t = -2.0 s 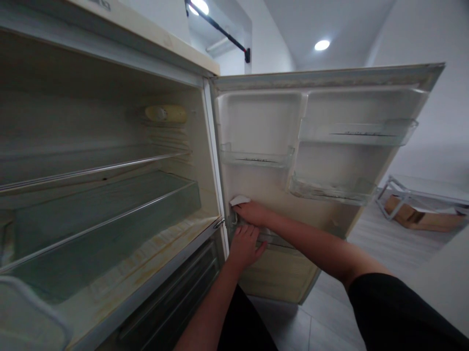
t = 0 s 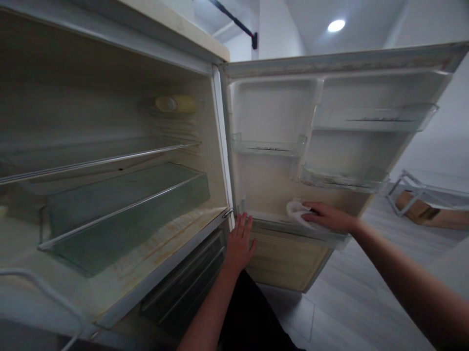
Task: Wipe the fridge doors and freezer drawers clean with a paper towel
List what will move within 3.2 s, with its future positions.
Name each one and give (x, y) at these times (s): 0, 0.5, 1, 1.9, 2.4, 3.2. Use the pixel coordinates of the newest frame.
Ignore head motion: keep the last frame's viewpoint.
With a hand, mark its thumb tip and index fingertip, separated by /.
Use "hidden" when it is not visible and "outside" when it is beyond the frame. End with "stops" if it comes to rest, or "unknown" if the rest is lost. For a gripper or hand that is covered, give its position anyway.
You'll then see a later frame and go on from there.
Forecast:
white paper towel: (297, 212) (270, 215) (245, 218) (247, 220) (239, 215) (317, 227)
left hand: (252, 237)/(250, 215) (243, 268)/(235, 249) (246, 262)/(242, 249) (258, 262)/(253, 247) (261, 266)/(261, 260) (260, 230)/(258, 211)

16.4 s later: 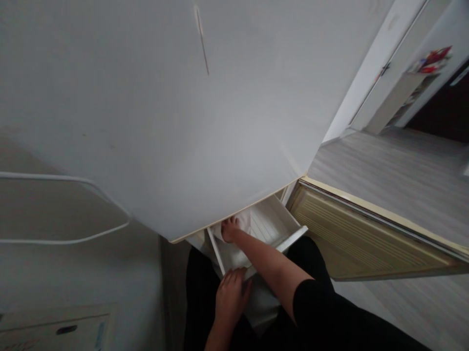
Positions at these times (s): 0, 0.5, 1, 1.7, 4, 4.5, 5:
white paper towel: hidden (246, 221) (248, 232) hidden (211, 237) (219, 251) (274, 215)

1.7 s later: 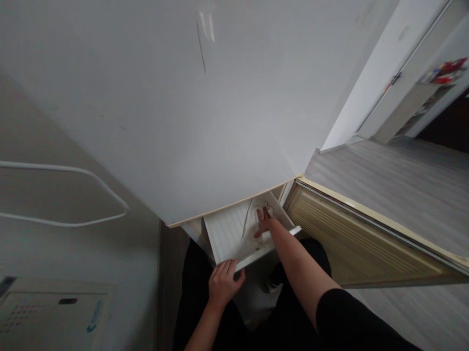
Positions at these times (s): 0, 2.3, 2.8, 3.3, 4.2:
white paper towel: hidden (207, 231) (214, 244) (270, 214) (252, 212)

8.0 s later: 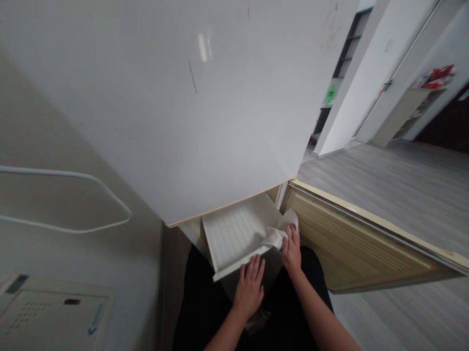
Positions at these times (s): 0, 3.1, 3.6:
white plastic freezer drawer: (244, 237) (232, 206) (232, 206)
left hand: (263, 282)/(265, 260) (234, 258)/(235, 261) (236, 257)/(237, 258)

